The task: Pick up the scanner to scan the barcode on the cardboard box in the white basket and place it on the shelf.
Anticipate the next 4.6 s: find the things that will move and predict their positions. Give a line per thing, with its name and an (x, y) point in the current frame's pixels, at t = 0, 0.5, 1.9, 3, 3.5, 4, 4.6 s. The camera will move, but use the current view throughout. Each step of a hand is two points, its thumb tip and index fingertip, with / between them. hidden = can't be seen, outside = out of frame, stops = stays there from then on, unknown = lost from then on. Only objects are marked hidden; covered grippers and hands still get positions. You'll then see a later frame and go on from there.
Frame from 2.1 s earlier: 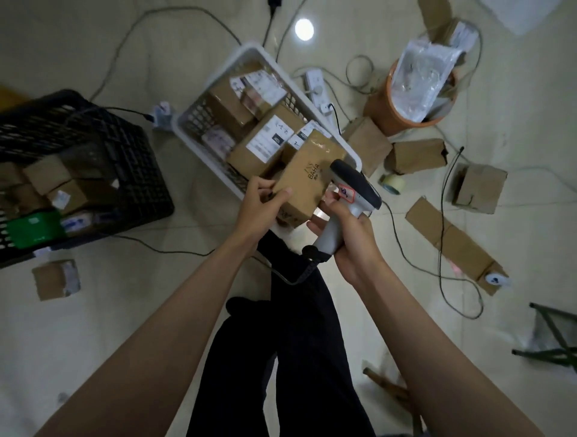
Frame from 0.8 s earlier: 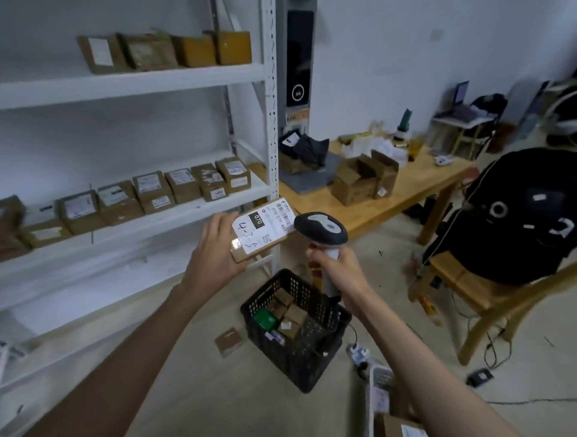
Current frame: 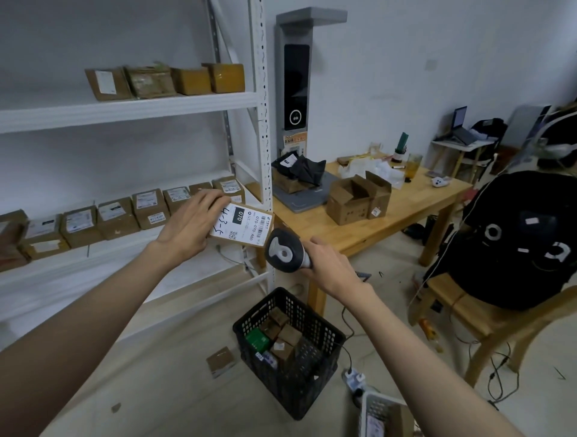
handheld barcode scanner: (288, 251) (285, 242) (72, 62) (167, 94) (301, 173) (484, 328) outside
small cardboard box with black lettering: (242, 225) (236, 221) (40, 62) (72, 85) stops
left hand: (200, 240)/(224, 202) (196, 230)/(220, 195) (47, 72)/outside (109, 83)/(83, 55) (267, 175)/(265, 167) (415, 310)/(415, 305) (446, 436)/(445, 436)
right hand: (297, 265)/(294, 251) (290, 253)/(293, 241) (61, 74)/(55, 59) (157, 101)/(157, 100) (287, 178)/(288, 176) (460, 322)/(461, 319) outside

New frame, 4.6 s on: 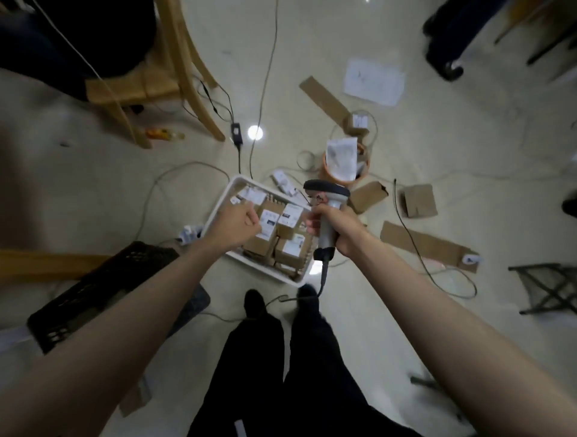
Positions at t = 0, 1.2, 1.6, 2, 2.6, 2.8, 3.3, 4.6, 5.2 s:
handheld barcode scanner: (327, 205) (304, 214) (314, 216) (279, 217) outside hidden hidden hidden hidden
small cardboard box with 220 label: (290, 217) (289, 215) (292, 221) (243, 238) outside hidden hidden hidden hidden
left hand: (256, 228)/(256, 227) (291, 222)/(282, 218) (292, 230)/(281, 231) (253, 255)/(235, 258) outside unknown
right hand: (312, 215)/(315, 209) (296, 218)/(294, 216) (306, 223)/(302, 222) (271, 230)/(264, 228) outside unknown

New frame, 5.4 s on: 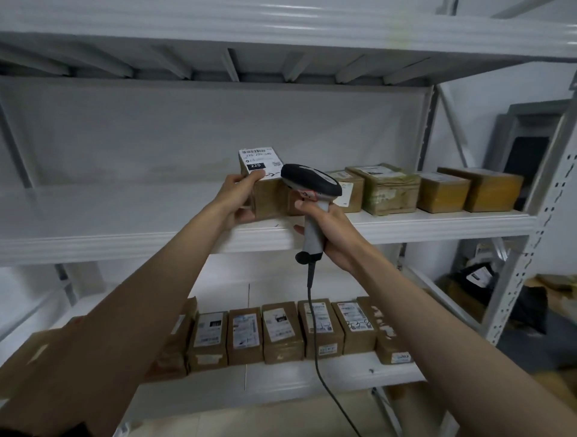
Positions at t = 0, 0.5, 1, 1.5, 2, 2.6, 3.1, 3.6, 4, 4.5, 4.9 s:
handheld barcode scanner: (312, 196) (346, 205) (427, 247) outside hidden hidden hidden hidden hidden hidden hidden
small cardboard box with 220 label: (264, 182) (272, 191) (274, 197) stops
left hand: (266, 171)/(260, 180) (263, 165)/(252, 184) (356, 205)/(353, 196) outside unknown
right hand: (295, 204)/(296, 196) (328, 212)/(326, 207) (405, 256)/(401, 246) outside unknown

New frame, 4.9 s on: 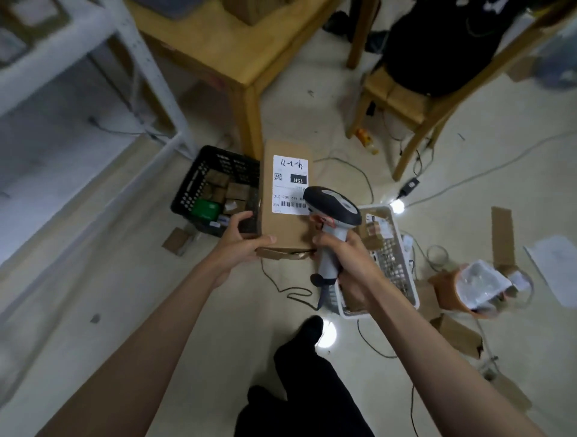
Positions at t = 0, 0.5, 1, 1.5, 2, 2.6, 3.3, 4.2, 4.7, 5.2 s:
handheld barcode scanner: (332, 222) (64, 280) hidden hidden hidden hidden hidden hidden hidden hidden
long cardboard box with 15H label: (287, 198) outside hidden hidden hidden hidden hidden hidden hidden hidden
left hand: (276, 238)/(255, 213) (23, 363)/outside unknown
right hand: (312, 240)/(314, 228) (58, 331)/(53, 313) unknown

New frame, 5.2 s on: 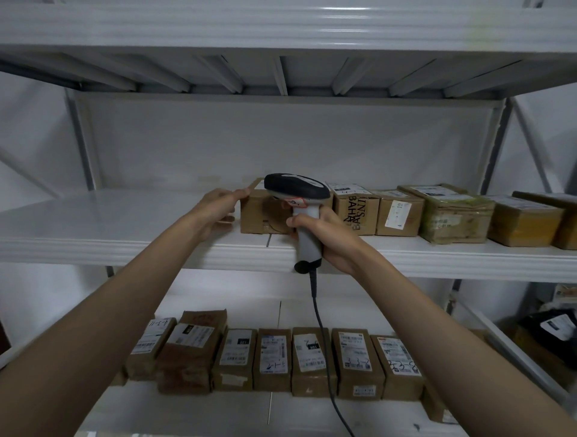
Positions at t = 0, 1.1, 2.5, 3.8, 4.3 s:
handheld barcode scanner: (300, 203) outside hidden hidden hidden
left hand: (248, 189)/(238, 197) outside unknown
right hand: (287, 222)/(296, 209) outside unknown

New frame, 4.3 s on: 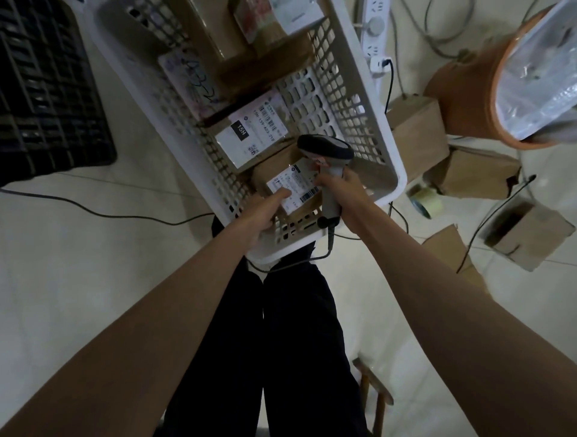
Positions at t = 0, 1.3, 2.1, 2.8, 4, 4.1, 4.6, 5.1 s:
wide taped cardboard box with white label: (290, 183) (72, 284) hidden hidden hidden hidden hidden hidden

